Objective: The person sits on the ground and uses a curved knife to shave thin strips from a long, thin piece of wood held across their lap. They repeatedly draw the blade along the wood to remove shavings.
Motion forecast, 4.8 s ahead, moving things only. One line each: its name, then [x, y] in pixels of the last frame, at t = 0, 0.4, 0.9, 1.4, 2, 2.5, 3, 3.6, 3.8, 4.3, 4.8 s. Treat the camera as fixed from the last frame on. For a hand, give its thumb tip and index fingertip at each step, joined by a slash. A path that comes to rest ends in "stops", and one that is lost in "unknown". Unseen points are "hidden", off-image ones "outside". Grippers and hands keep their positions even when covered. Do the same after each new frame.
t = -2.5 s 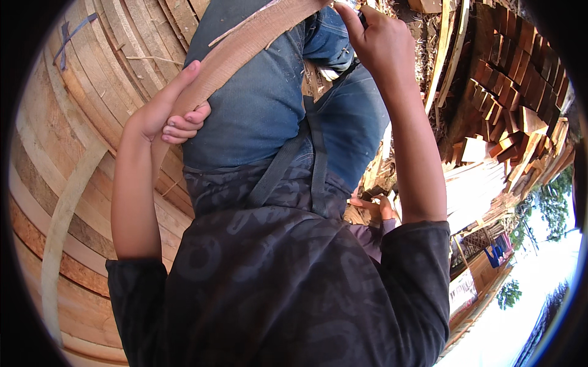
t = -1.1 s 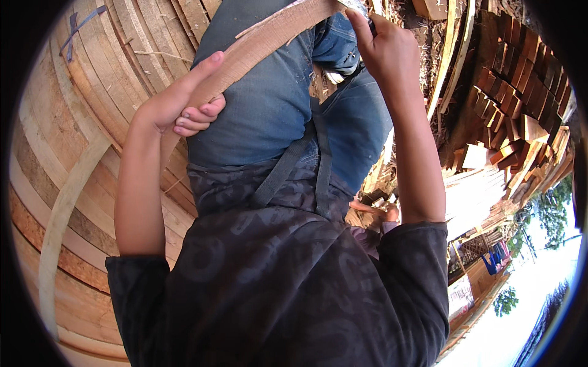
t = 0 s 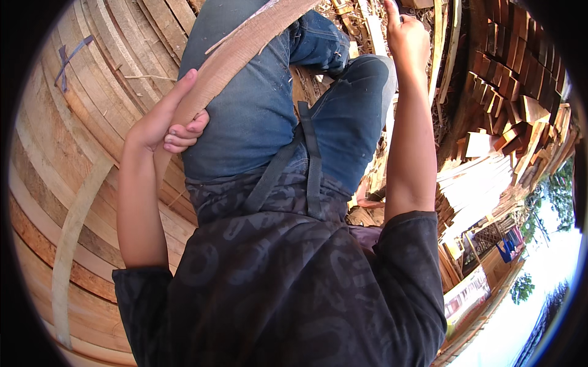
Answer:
long thin wooden slat: [257, 29] [253, 33] [260, 40] [263, 49] [255, 56] [261, 52] [260, 50] [266, 43] [261, 54] [259, 50] [262, 47]
curved knife: [392, 41] [407, 51] [347, 52] [350, 39] [328, 45] [429, 18] [335, 40] [409, 5] [365, 25] [333, 36] [401, 1]
left hand: [195, 67]/[181, 124] [189, 79]/[180, 132] [205, 144]/[192, 156] [222, 135]/[200, 138] [228, 130]/[200, 138] [229, 128]/[199, 137] stops
right hand: [387, 2]/[396, 26] [404, 61]/[394, 84] [340, 64]/[356, 86] [342, 47]/[372, 69] [318, 55]/[355, 71] [426, 30]/[430, 63] [332, 50]/[361, 66] [404, 6]/[419, 33] [360, 35]/[380, 61] [325, 46]/[359, 63] [393, 8]/[411, 41]

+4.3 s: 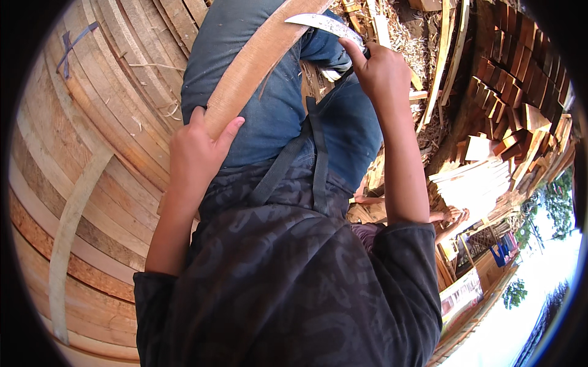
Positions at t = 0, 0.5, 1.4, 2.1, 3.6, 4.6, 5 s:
curved knife: [346, 33] [415, 4] [353, 47] [418, 20] [353, 48] [382, 23] [379, 26]
left hand: [241, 117]/[207, 125] [241, 119]/[206, 124] [233, 116]/[210, 117] [235, 115]/[211, 117] [220, 112]/[204, 129] [226, 105]/[208, 128] [229, 102]/[207, 128]
right hand: [338, 42]/[369, 61] [408, 10]/[422, 44] [359, 75]/[370, 63] [417, 40]/[423, 36] [354, 68]/[363, 68] [380, 37]/[395, 45] [372, 44]/[387, 53]

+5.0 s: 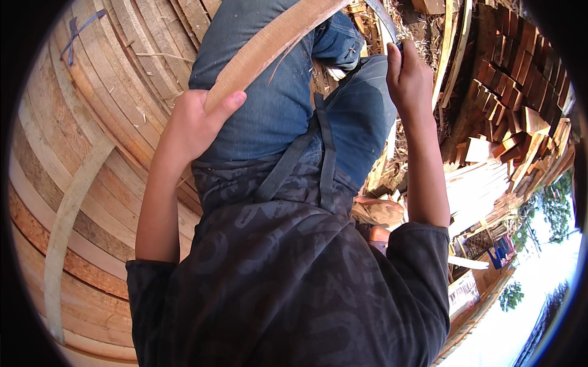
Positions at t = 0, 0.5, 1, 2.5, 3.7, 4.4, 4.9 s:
curved knife: [390, 28] [390, 25] [400, 21] [414, 21] [395, 30] [421, 24] [433, 26]
left hand: [240, 94]/[216, 120] [241, 92]/[215, 121] [243, 89]/[214, 119] [244, 83]/[212, 115] [245, 84]/[211, 114] [241, 82]/[206, 109] [241, 80]/[205, 108]
right hand: [383, 44]/[397, 53] [394, 41]/[406, 49] [394, 35]/[407, 46] [399, 35]/[412, 42] [402, 40]/[415, 46] [414, 33]/[423, 38] [420, 26]/[428, 27]

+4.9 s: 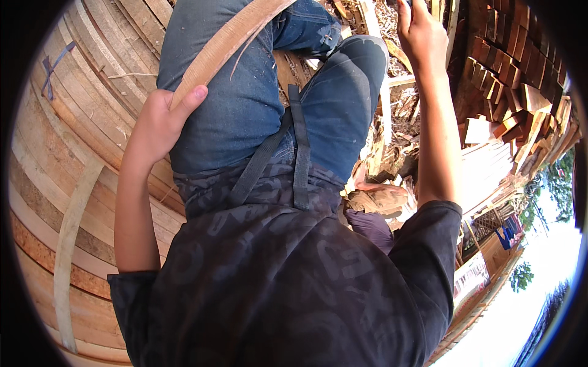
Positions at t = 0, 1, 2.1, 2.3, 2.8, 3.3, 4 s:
long thin wooden slat: [241, 26] [242, 26] [235, 20] [231, 23] [230, 22] [234, 20] [246, 12]
curved knife: [409, 3] [341, 16] outside outside outside outside outside
left hand: [202, 92]/[173, 124] [188, 86]/[162, 122] [180, 72]/[159, 119] [176, 68]/[158, 119] [177, 70]/[156, 117] [173, 67]/[157, 117] [180, 64]/[159, 114]
right hand: [393, 4]/[404, 5] [336, 30]/[352, 48] [352, 3]/[374, 17] [353, 3]/[373, 13] outside/[384, 9] outside/[378, 6] outside

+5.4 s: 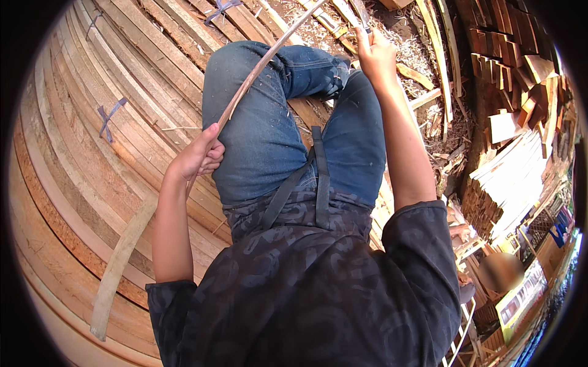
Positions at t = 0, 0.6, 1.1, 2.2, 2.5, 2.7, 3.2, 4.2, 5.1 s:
long thin wooden slat: [266, 59] [276, 64] [273, 75] [265, 91] [266, 91] [269, 90] [265, 94] stops
curved knife: [365, 20] [354, 71] [352, 73] [310, 88] [316, 72] [360, 39] [322, 72] [325, 65] [330, 65]
left hand: [214, 117]/[202, 154] [238, 151]/[217, 154] [240, 163]/[216, 164] [247, 162]/[225, 172] stops
right hand: [358, 26]/[368, 40] [338, 82]/[338, 88] [340, 90]/[337, 97] [307, 98]/[330, 104] [314, 81]/[336, 88] [351, 45]/[364, 61] [319, 81]/[342, 88] [317, 76]/[345, 83] [323, 75]/[351, 81]

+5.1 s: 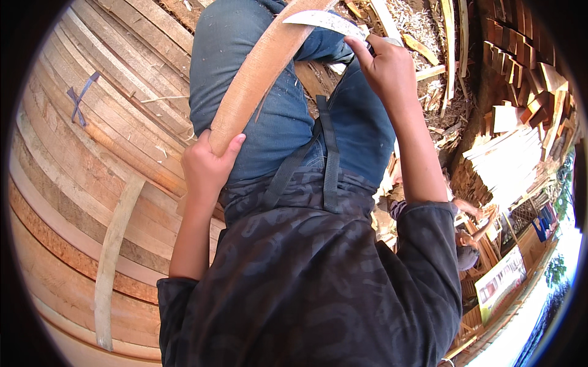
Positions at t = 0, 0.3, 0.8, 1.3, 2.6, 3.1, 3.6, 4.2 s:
long thin wooden slat: [267, 59] [268, 54] [271, 52] [265, 54] [262, 63] [257, 65] [261, 64] [263, 67]
curved knife: [352, 31] [359, 17] [388, 3] [304, 75] [341, 58] [311, 59] [374, 50] [302, 58]
left hand: [243, 134]/[220, 142] [244, 131]/[221, 140] [244, 131]/[220, 141] [243, 130]/[218, 139] [253, 136]/[225, 143] [255, 131]/[227, 141] [255, 129]/[229, 138] [235, 156]/[204, 139]
right hand: [343, 41]/[371, 52] [351, 24]/[374, 38] [376, 9]/[385, 24] [299, 88]/[315, 98] [340, 74]/[362, 84] [323, 61]/[342, 65] [368, 62]/[368, 86] [265, 78]/[271, 75]

